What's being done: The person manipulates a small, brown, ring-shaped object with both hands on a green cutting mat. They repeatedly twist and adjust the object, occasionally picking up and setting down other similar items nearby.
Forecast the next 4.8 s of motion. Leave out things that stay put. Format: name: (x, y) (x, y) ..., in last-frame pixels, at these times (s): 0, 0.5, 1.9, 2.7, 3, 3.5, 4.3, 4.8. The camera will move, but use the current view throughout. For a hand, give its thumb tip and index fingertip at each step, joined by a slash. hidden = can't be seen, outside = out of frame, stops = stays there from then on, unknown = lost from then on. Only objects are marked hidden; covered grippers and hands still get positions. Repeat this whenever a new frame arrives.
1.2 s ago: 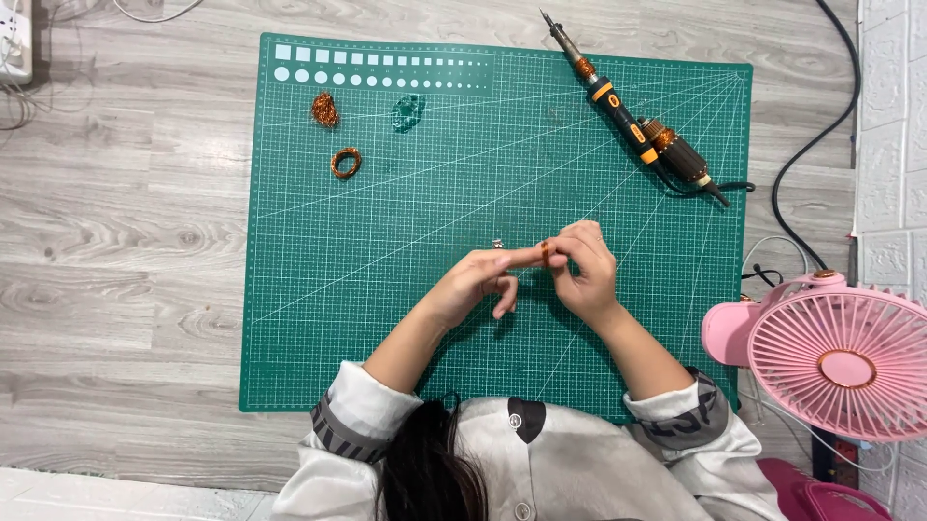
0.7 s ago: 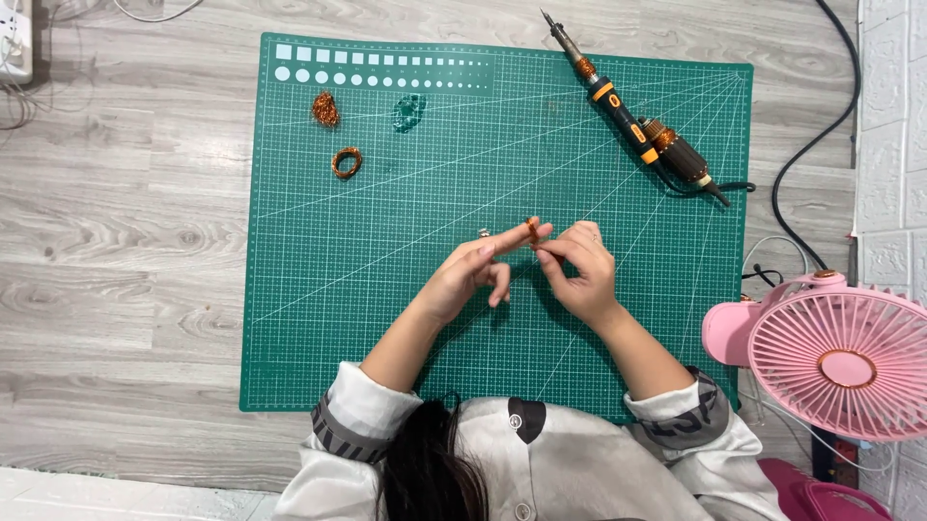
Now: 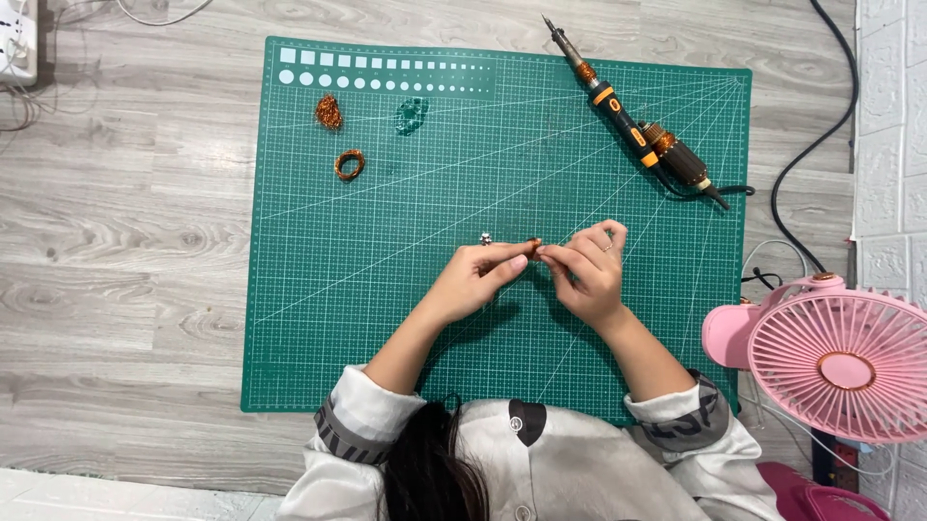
small copper wire coil: (535, 250) (534, 267) (527, 225) (525, 238) (527, 250) (526, 260) (499, 243) (497, 237)
left hand: (522, 260)/(537, 244) (528, 284)/(535, 270) (518, 259)/(528, 220) (523, 263)/(530, 241) (521, 261)/(526, 254) (518, 261)/(525, 264) (501, 244)/(501, 251) (497, 237)/(493, 247)
right hand: (542, 246)/(541, 246) (540, 252)/(539, 250) (533, 254)/(531, 250) (540, 248)/(537, 250) (541, 245)/(538, 246) (552, 246)/(556, 248) (572, 243)/(583, 273) (570, 244)/(583, 276)

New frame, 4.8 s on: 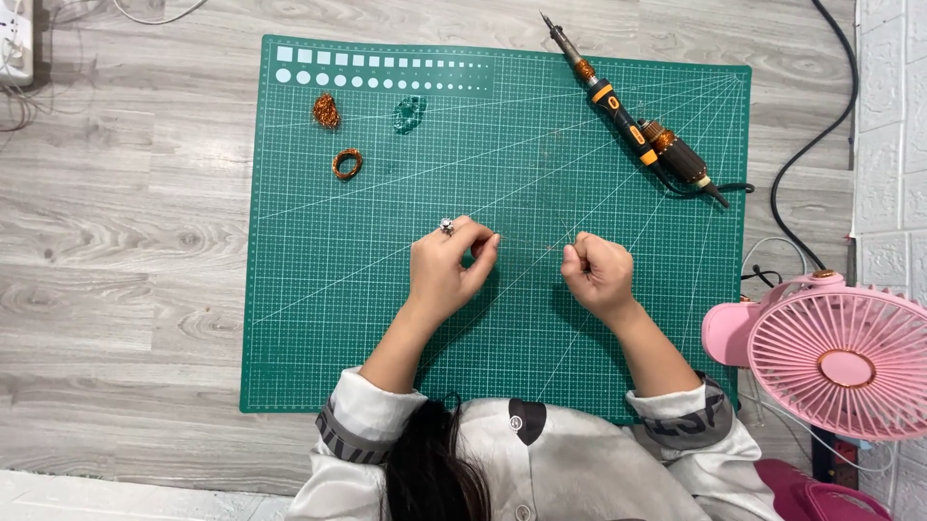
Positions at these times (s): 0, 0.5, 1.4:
small copper wire coil: (495, 236) (491, 224) (516, 269)
left hand: (495, 236)/(492, 245) (487, 222)/(489, 227) (478, 239)/(523, 266)
right hand: (569, 243)/(582, 274) (556, 242)/(572, 274) (584, 219)/(591, 253)

